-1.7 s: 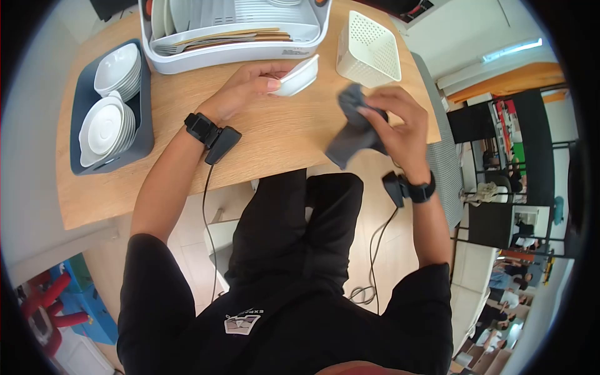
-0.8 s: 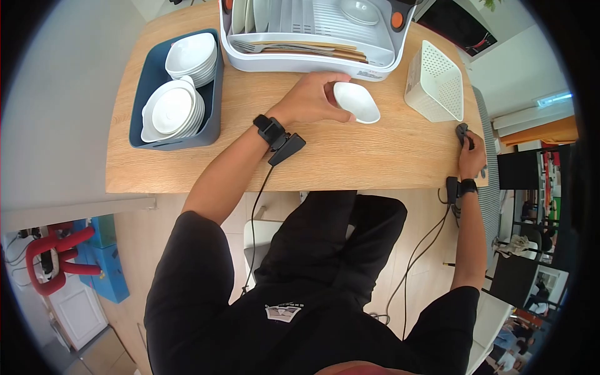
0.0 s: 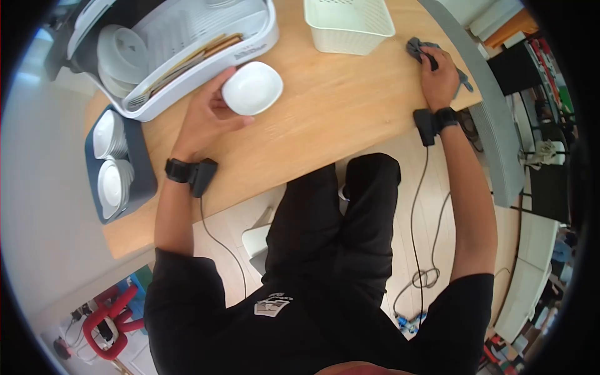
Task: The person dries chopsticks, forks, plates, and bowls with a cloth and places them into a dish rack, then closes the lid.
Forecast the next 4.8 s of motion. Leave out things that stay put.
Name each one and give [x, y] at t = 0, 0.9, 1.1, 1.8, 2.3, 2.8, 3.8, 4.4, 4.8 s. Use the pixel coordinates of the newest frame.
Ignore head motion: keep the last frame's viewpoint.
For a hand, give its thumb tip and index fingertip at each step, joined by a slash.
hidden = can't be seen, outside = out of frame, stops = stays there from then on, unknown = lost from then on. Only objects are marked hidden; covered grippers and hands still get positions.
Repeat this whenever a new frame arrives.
small white square bowl: [252, 89] [257, 100] [266, 106] [272, 95] outside outside stops
gray cloth: [427, 54] [441, 60] [443, 60] [444, 62] [445, 63] [438, 60] [423, 54] stops
left hand: [251, 120]/[235, 69] [262, 127]/[250, 74] [265, 136]/[263, 81] [251, 100]/[255, 87] outside outside [127, 185]/[116, 172] [120, 189]/[114, 176] [109, 197]/[102, 182]

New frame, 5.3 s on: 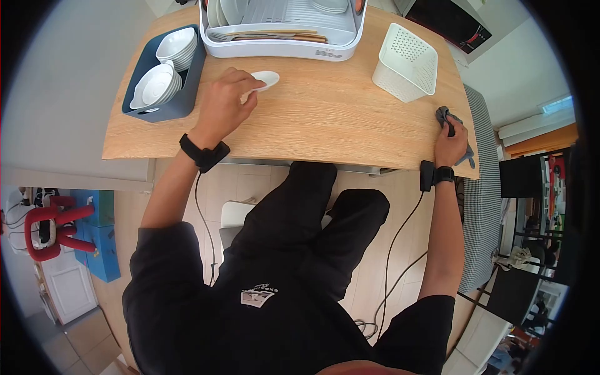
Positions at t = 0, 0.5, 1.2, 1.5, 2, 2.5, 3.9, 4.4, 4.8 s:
gray cloth: [446, 120] [447, 120] [447, 122] [444, 124] [316, 104] [318, 95] [308, 107] [315, 97] [318, 126]
small white round saucer: [262, 82] [267, 89] [300, 95] [300, 82] [304, 95] [302, 89] [299, 89] [303, 94] [301, 93]
left hand: [252, 93]/[260, 85] [264, 103]/[265, 80] [290, 103]/[308, 87] [291, 83]/[308, 77] [295, 95]/[318, 82] [292, 95]/[314, 76] [298, 113]/[314, 74] stops
right hand: [446, 124]/[448, 118] [446, 124]/[449, 118] [443, 124]/[453, 117] [442, 126]/[449, 119] [330, 99]/[322, 79] [330, 87]/[317, 74] [313, 102]/[299, 95] [325, 95]/[312, 88] [318, 111]/[307, 102]

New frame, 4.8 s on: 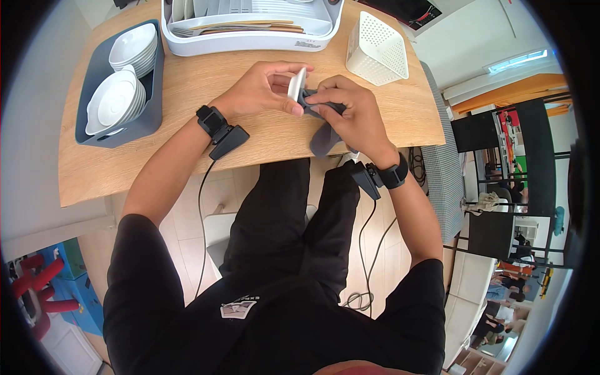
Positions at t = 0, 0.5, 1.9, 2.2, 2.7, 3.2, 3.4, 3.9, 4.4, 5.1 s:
gray cloth: [324, 122] [331, 105] [357, 109] [431, 108] [417, 104] [414, 102] stops
small white round saucer: [298, 88] [302, 93] [287, 67] [293, 64] [292, 57] [291, 59] [290, 60] [291, 71] [276, 70] [212, 54]
left hand: [302, 112]/[311, 67] [303, 103]/[316, 74] [284, 57]/[292, 58] [278, 53]/[288, 52] [279, 56]/[286, 50] [279, 59]/[284, 51] [272, 59]/[279, 52] [276, 65]/[278, 56] [274, 64]/[277, 59] [215, 51]/[214, 36]
right hand: [321, 106]/[311, 98] [334, 87]/[329, 73] [363, 96]/[360, 85] [439, 100]/[441, 92] [411, 99]/[413, 94] stops

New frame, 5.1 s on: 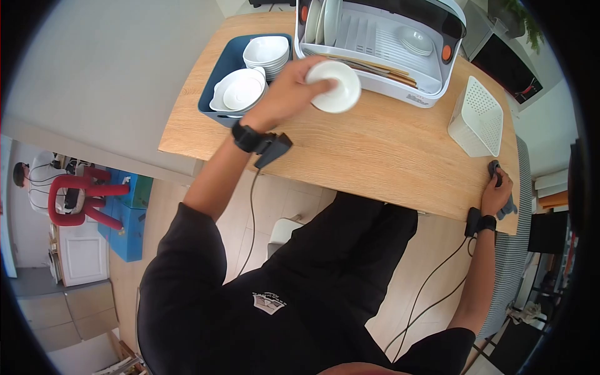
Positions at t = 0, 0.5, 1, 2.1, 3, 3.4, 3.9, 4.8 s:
gray cloth: [499, 180] [498, 180] [498, 180] [499, 180] [499, 180] [501, 186] [501, 187] [478, 178]
small white round saucer: [333, 86] [241, 77] [241, 84] [248, 86] hidden hidden [242, 92] [242, 92]
small white square bowl: [265, 52] [265, 52] [265, 52] [265, 52] [275, 49] [283, 30] [379, 127] [384, 140]
left hand: [336, 85]/[338, 71] [235, 71]/[239, 59] [234, 79]/[235, 67] [245, 83]/[237, 68] [265, 56]/[273, 49] [275, 44]/[277, 31] [375, 148]/[370, 134] [379, 162]/[379, 151]
right hand: [495, 175]/[498, 170] [495, 175]/[498, 170] [496, 177]/[498, 170] [495, 177]/[497, 170] [495, 177]/[497, 170] [495, 177]/[497, 170] [492, 176]/[497, 169] [481, 170]/[490, 157]

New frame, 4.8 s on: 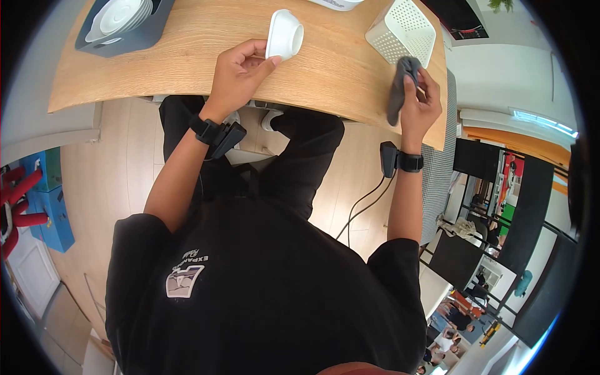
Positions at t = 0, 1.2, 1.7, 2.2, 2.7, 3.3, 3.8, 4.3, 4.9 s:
gray cloth: [402, 84] [322, 63] [302, 71] [315, 62] [321, 67] [304, 90] [276, 129] [285, 117] [309, 117]
small white square bowl: [285, 37] [278, 36] [279, 44] [276, 46] [279, 47] [250, 52] [273, 114] [258, 105] [282, 126]
left hand: [278, 60]/[278, 49] [271, 59]/[274, 42] [270, 56]/[277, 50] [251, 44]/[265, 40] [251, 43]/[264, 40] [211, 30]/[247, 27] [246, 78]/[284, 94] [234, 77]/[254, 83] [265, 101]/[274, 114]
right hand: [406, 77]/[418, 66] [325, 59]/[312, 48] [309, 68]/[296, 62] [325, 60]/[312, 54] [331, 60]/[319, 52] [312, 90]/[303, 81] [289, 132]/[287, 125] [293, 131]/[291, 126] [318, 121]/[314, 117]

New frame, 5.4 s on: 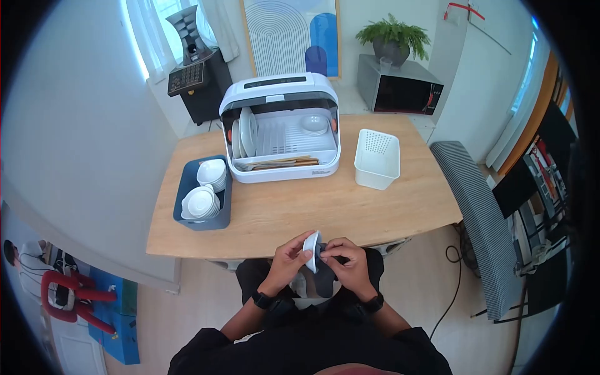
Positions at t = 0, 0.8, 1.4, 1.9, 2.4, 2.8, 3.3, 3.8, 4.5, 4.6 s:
gray cloth: [322, 269] [321, 267] [319, 278] [333, 287] [329, 282] [335, 282] [343, 276] [345, 270] [339, 274] [339, 275]
small white square bowl: [312, 251] [305, 260] [303, 263] [324, 251] [339, 245] [348, 246] [356, 242] [356, 242] [343, 238] [343, 239]
left hand: [311, 250]/[312, 231] [305, 265]/[304, 239] [304, 269]/[302, 243] [325, 269]/[327, 232] [344, 266]/[344, 233] [350, 260]/[357, 231] [373, 289]/[377, 275] [365, 287]/[367, 275] [334, 240]/[329, 206] [290, 222]/[279, 170]
right hand: [326, 258]/[322, 254] [320, 254]/[316, 249] [318, 265]/[316, 259] [332, 259]/[331, 252] [351, 247]/[340, 235] [365, 245]/[350, 235] [377, 246]/[365, 238] [376, 249]/[364, 241] [361, 242]/[351, 234] [360, 243]/[350, 235]

